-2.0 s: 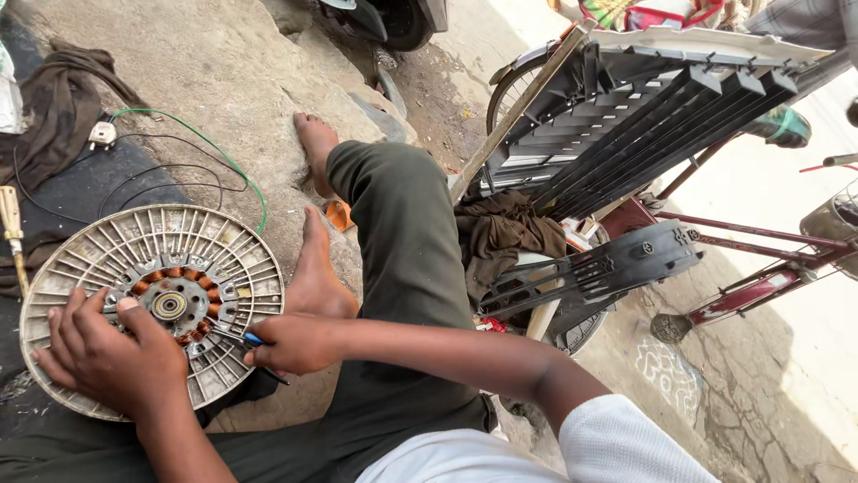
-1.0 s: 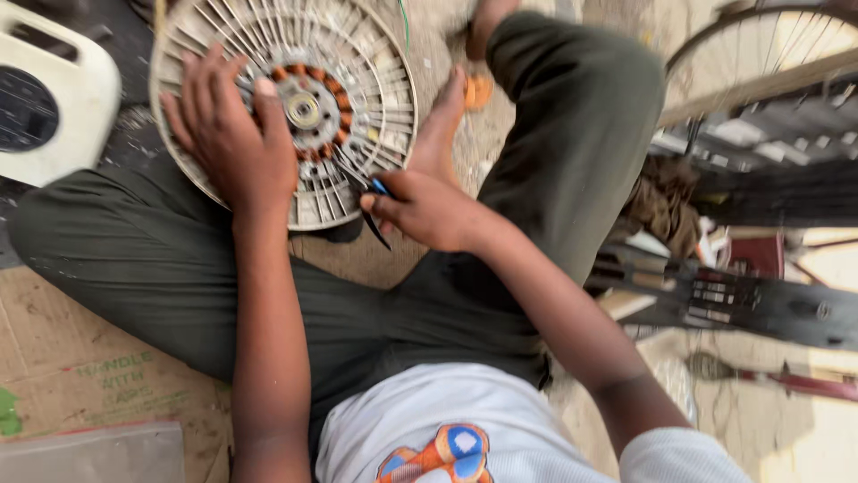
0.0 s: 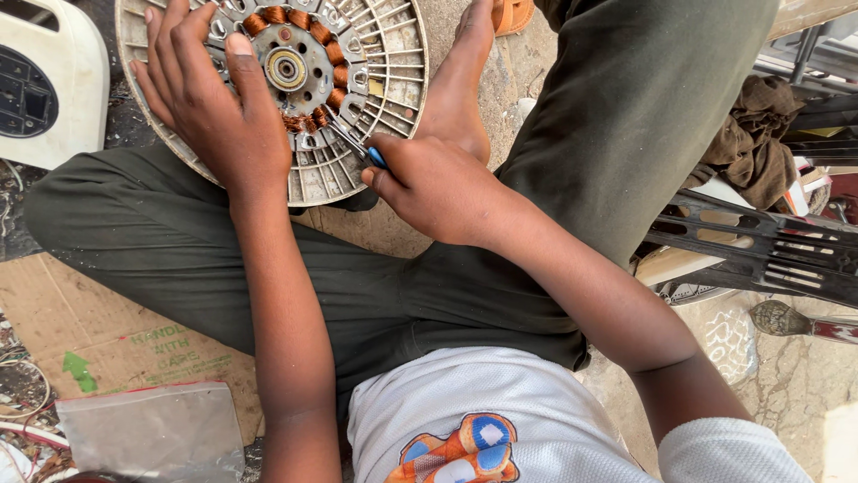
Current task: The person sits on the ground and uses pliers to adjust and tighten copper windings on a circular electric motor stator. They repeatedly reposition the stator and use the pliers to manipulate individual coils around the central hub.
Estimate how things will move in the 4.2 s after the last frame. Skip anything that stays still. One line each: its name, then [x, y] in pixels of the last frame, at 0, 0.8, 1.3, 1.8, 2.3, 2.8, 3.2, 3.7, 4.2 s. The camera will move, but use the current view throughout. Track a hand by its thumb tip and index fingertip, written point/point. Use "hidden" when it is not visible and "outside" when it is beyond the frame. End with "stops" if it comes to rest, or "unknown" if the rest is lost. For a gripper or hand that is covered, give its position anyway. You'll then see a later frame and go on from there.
round motor stator in ribbed beige housing: [279, 70] [292, 61] [293, 62] [292, 66] [295, 61] [294, 67] [293, 62] [301, 60] [302, 74]
blue-handled pliers: [370, 157] [383, 149] [388, 158] [384, 158] [387, 157] [370, 165] [377, 158] [379, 145] [411, 140]
left hand: [234, 46]/[217, 15] [243, 37]/[219, 1] [244, 37]/[222, 1] [245, 41]/[221, 6] [248, 39]/[222, 5] [255, 37]/outside [247, 30]/outside [253, 32]/outside [339, 117]/[274, 56]
right hand: [364, 174]/[374, 158] [381, 165]/[388, 154] [386, 184]/[380, 152] [354, 179]/[374, 191] [363, 174]/[387, 190] [373, 181]/[385, 176] [356, 175]/[380, 198] [359, 153]/[387, 187] [403, 152]/[421, 142]

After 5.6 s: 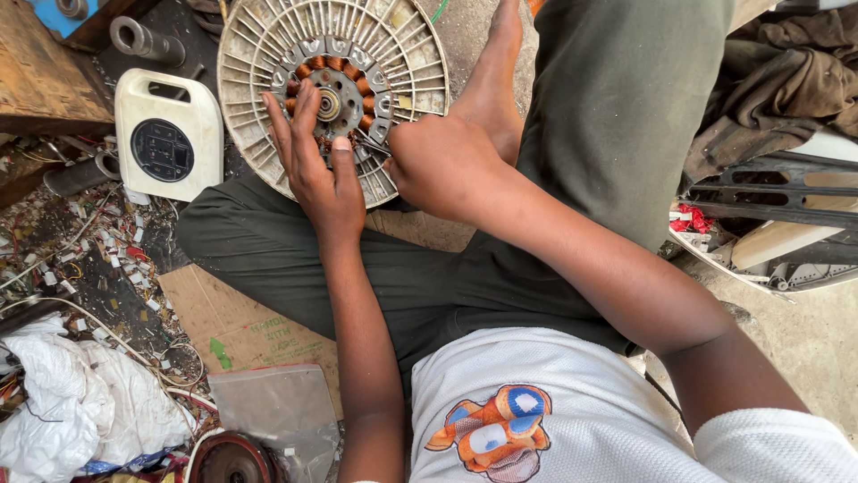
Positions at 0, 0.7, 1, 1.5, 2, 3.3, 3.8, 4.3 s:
blue-handled pliers: [390, 153] [379, 158] [372, 148] [377, 161] [392, 147] [391, 141] [389, 137] [429, 132]
left hand: [339, 136]/[316, 97] [339, 139]/[318, 100] [339, 134]/[317, 98] [337, 137]/[312, 96] [356, 121]/[326, 76] [355, 128]/[327, 87] [350, 119]/[328, 94] [368, 120]/[329, 84]
right hand: [392, 169]/[410, 169] [385, 172]/[394, 167] [390, 153]/[399, 149] [373, 173]/[393, 159] [387, 151]/[402, 147] [374, 168]/[403, 167] [383, 161]/[402, 150] [411, 146]/[423, 153]

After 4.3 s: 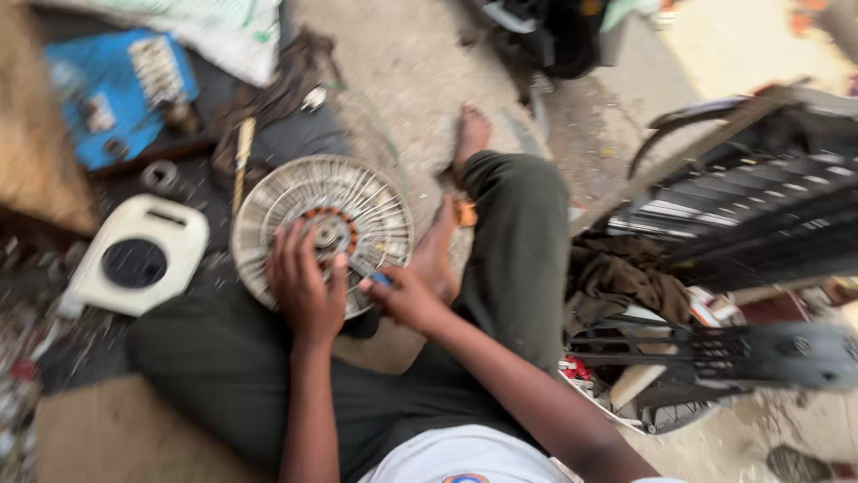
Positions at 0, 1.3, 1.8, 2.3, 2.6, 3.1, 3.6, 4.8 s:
blue-handled pliers: [375, 278] [378, 294] [362, 274] [369, 266] [374, 280] [396, 248] [390, 284] [381, 273]
left hand: [341, 257]/[316, 230] [318, 265]/[314, 239] [323, 262]/[315, 238] [323, 253]/[311, 227] [328, 254]/[316, 231] [333, 251]/[321, 225] stops
right hand: [361, 286]/[368, 295] [381, 292]/[384, 286] [385, 295]/[392, 293] [366, 280]/[375, 272] [371, 280]/[383, 274] [391, 264]/[407, 261] [393, 283]/[389, 268] [393, 269]/[388, 260]

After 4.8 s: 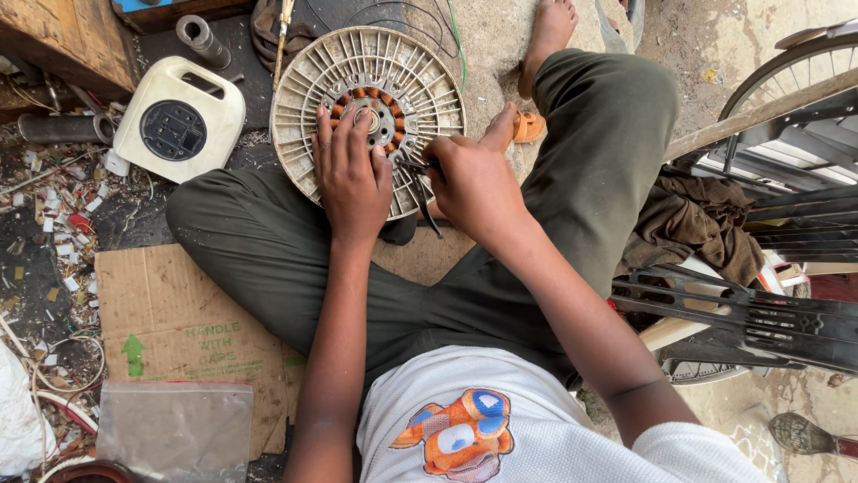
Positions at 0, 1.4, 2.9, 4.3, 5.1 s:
right hand: [434, 170]/[431, 158] [432, 184]/[433, 172] [414, 189]/[416, 159] [411, 175]/[426, 162] [403, 172]/[440, 171]

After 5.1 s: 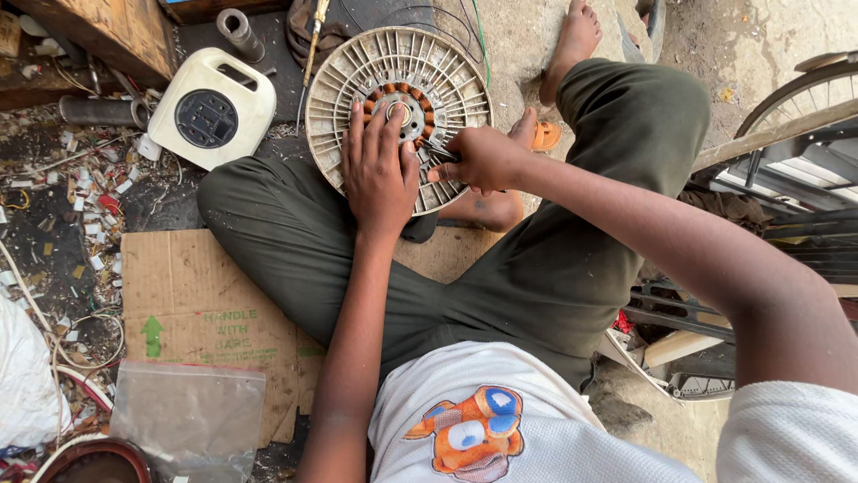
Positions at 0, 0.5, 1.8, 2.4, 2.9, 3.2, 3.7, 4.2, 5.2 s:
blue-handled pliers: [448, 157] [475, 130] [457, 163] [441, 163] [433, 166] [437, 145] [424, 143] [428, 154] [445, 143]
left hand: [405, 144]/[398, 107] [418, 145]/[397, 111] [404, 138]/[394, 107] [400, 135]/[396, 106] [398, 136]/[391, 100] [401, 132]/[393, 93] stops
right hand: [431, 172]/[466, 173] [451, 133]/[452, 130] [456, 176]/[451, 154] [439, 157]/[452, 159] [433, 163]/[443, 166] [436, 139]/[453, 144] [432, 140]/[440, 135] [421, 160]/[446, 161] [434, 160]/[459, 110]

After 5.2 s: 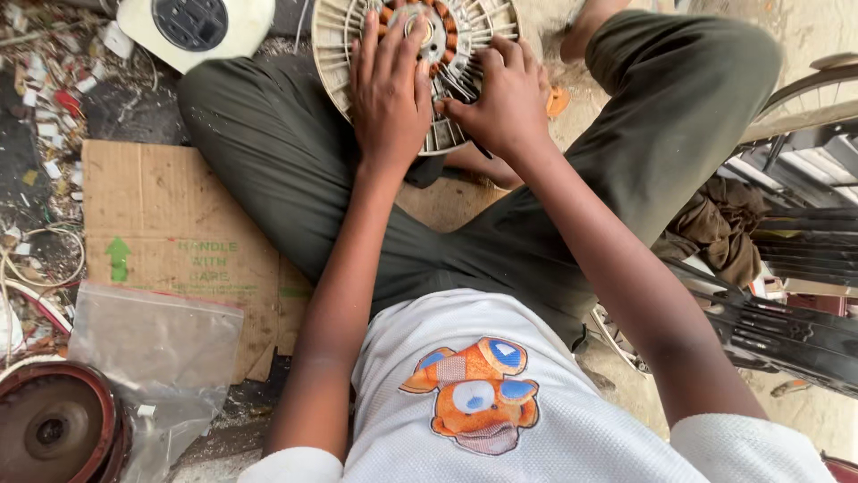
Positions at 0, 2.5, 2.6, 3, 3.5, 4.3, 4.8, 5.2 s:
round motor stator in ribbed beige housing: [417, 38] hidden hidden [408, 45] [409, 31] [384, 64] [399, 44] [411, 56]
blue-handled pliers: [464, 94] [449, 124] [444, 122] [456, 108] [448, 108] [480, 63] [423, 87] [446, 111]
right hand: [450, 111]/[484, 58] [432, 138]/[471, 96] [439, 142]/[466, 114] [459, 122]/[463, 116] [439, 106]/[427, 108] [478, 91]/[474, 60] [424, 105]/[411, 95] [439, 129]/[427, 111]

